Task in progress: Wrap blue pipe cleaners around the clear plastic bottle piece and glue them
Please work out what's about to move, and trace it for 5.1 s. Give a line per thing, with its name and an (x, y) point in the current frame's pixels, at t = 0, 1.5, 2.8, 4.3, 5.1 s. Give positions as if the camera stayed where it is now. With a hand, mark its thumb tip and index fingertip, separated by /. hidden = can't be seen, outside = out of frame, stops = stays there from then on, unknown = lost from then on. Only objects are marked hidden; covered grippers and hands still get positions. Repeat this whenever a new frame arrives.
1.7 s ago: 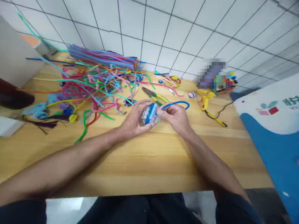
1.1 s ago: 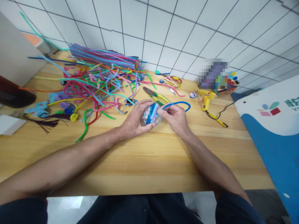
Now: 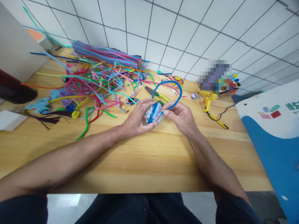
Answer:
blue pipe cleaner: (176, 82) (165, 90) (160, 86) (144, 82) (144, 86)
left hand: (156, 124)/(158, 103) (157, 117)/(158, 105) (156, 119)/(155, 107) (153, 113)/(152, 105) (155, 118)/(152, 106)
right hand: (161, 111)/(163, 110) (157, 113)/(159, 114) (156, 113)/(159, 110) (158, 116)/(157, 112) (158, 115)/(155, 112)

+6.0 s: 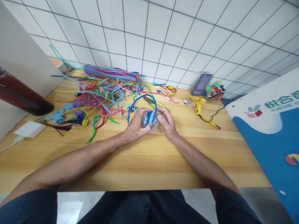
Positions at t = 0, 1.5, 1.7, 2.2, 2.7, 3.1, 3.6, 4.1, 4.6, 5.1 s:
blue pipe cleaner: (142, 96) (153, 97) (151, 98) (155, 105) (154, 105) (155, 106) (152, 109) (146, 103) (135, 102) (140, 107)
left hand: (151, 125)/(151, 112) (153, 124)/(155, 114) (153, 124)/(155, 113) (153, 125)/(155, 112) (155, 124)/(156, 110) (153, 125)/(156, 111) (154, 121)/(155, 113) (153, 121)/(155, 114) (148, 117)/(147, 109) (150, 121)/(148, 111)
right hand: (156, 116)/(155, 110) (153, 116)/(154, 115) (154, 116)/(155, 116) (154, 115)/(155, 115) (154, 115)/(155, 116) (154, 115)/(155, 115) (153, 116)/(154, 115) (158, 114)/(152, 111) (149, 125)/(153, 108) (150, 124)/(153, 114)

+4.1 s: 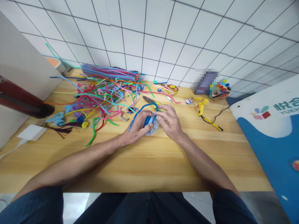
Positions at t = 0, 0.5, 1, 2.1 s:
blue pipe cleaner: (145, 106) (134, 104) (139, 110) (139, 112)
left hand: (152, 124)/(154, 117) (148, 120)/(146, 111) (149, 124)/(148, 113) (151, 125)/(147, 112)
right hand: (157, 117)/(151, 114) (148, 128)/(153, 111) (150, 126)/(153, 116) (168, 115)/(170, 109)

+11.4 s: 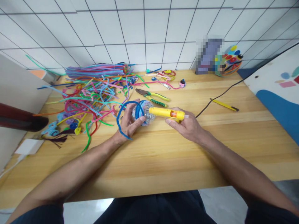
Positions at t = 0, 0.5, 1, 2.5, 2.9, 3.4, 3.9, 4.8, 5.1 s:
blue pipe cleaner: (125, 104) (126, 103) (125, 104) (139, 111) (148, 108) (146, 108) (145, 107) (142, 105) (141, 105)
yellow hot glue gun: (168, 113) (168, 114) (167, 115) (194, 89) stops
right hand: (165, 120)/(165, 118) (166, 120)/(166, 119) (165, 120)/(165, 118) (138, 110)/(140, 109) (143, 110)/(149, 107) stops

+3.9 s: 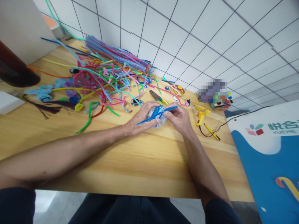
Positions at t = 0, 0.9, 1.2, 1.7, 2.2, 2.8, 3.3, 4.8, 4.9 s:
blue pipe cleaner: (164, 111) (161, 109) (159, 108) (160, 110) (161, 114) (160, 114) (158, 117) stops
left hand: (159, 122)/(161, 107) (159, 121)/(160, 107) (158, 121)/(160, 107) (159, 122)/(160, 108) (157, 124)/(160, 107) (157, 123)/(160, 107) (158, 117)/(158, 108) stops

